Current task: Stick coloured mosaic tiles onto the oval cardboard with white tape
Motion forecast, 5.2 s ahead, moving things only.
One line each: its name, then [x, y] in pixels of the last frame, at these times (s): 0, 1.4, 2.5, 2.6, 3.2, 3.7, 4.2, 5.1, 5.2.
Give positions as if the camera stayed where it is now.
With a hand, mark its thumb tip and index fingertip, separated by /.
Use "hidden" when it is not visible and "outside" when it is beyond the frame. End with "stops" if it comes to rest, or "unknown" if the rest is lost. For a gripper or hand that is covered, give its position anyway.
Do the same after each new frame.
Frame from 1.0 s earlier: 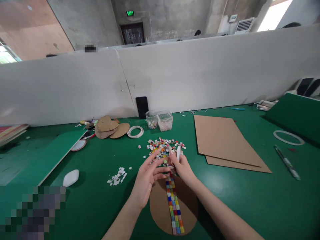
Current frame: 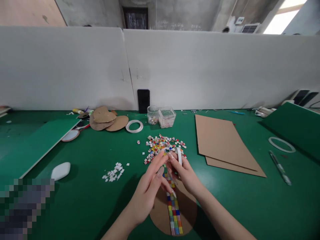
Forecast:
white tape roll: [179, 157] [172, 165] [169, 170] [168, 170] [169, 170] [169, 171] [170, 170] [172, 169] [172, 169]
small greyish mosaic tile: hidden [166, 170] [168, 173] stops
left hand: [162, 170]/[162, 151] [166, 174]/[167, 186] [163, 175]/[171, 183] [164, 177]/[171, 185] [167, 179]/[174, 180] [167, 178]/[173, 181] [163, 178]/[170, 188] [166, 177]/[170, 183] [166, 176]/[170, 184]
right hand: [169, 155]/[169, 165] [166, 166]/[158, 170] [169, 170]/[162, 173] [169, 171]/[162, 173] [169, 172]/[162, 174] [168, 174]/[162, 174] [169, 173]/[161, 174] [166, 175]/[161, 175] [166, 175]/[160, 174]

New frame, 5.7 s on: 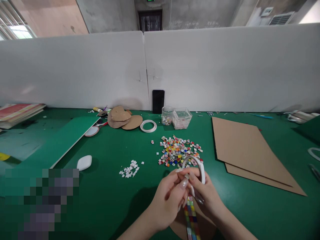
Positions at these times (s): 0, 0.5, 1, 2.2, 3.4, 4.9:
white tape roll: [194, 171] [195, 171] [195, 171] [195, 172] [212, 149] [215, 146]
left hand: [186, 178]/[190, 186] [187, 178]/[187, 189] [189, 181]/[187, 188] [188, 181]/[189, 188] [177, 139]/[177, 138] [183, 149]/[187, 144]
right hand: [188, 174]/[181, 173] [186, 178]/[182, 176] [188, 178]/[182, 176] [188, 179]/[181, 176] [189, 139]/[180, 145] [192, 142]/[179, 155]

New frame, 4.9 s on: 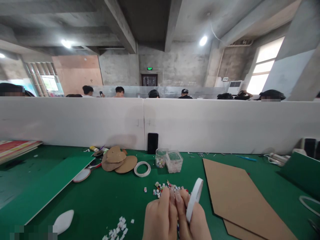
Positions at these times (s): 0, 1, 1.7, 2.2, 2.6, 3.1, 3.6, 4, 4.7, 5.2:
white tape roll: [194, 199] [200, 204] [201, 204] [201, 209] [201, 207] [201, 205] [201, 202] [201, 202] [199, 200] [204, 202]
left hand: [171, 202]/[176, 195] [179, 203]/[178, 223] [178, 207]/[182, 219] [177, 209]/[181, 222] [178, 213]/[179, 213] [177, 206]/[180, 219] [174, 197]/[173, 218] [177, 200]/[175, 220] [172, 187]/[170, 210] [160, 198]/[151, 212]
right hand: [177, 195]/[169, 209] [186, 208]/[179, 196] [186, 213]/[180, 199] [184, 213]/[171, 210] unknown

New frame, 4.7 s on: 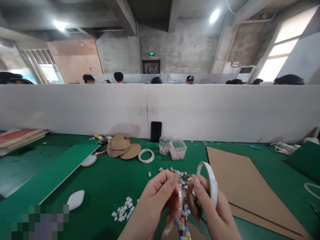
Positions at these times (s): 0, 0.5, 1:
white tape roll: [207, 185] [211, 188] [221, 194]
left hand: [179, 172]/[176, 194] [167, 183]/[157, 196] [125, 207]/[119, 218]
right hand: [194, 182]/[188, 194] [196, 188]/[189, 188] [201, 202]/[190, 195]

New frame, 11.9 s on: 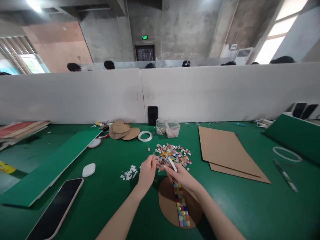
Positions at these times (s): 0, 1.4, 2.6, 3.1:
white tape roll: [172, 165] [169, 164] [166, 166] [167, 168]
left hand: [156, 158]/[159, 161] [160, 161]/[166, 156] [157, 155]/[157, 158] [158, 157]/[164, 162]
right hand: [164, 165]/[166, 174] [169, 169]/[163, 167] stops

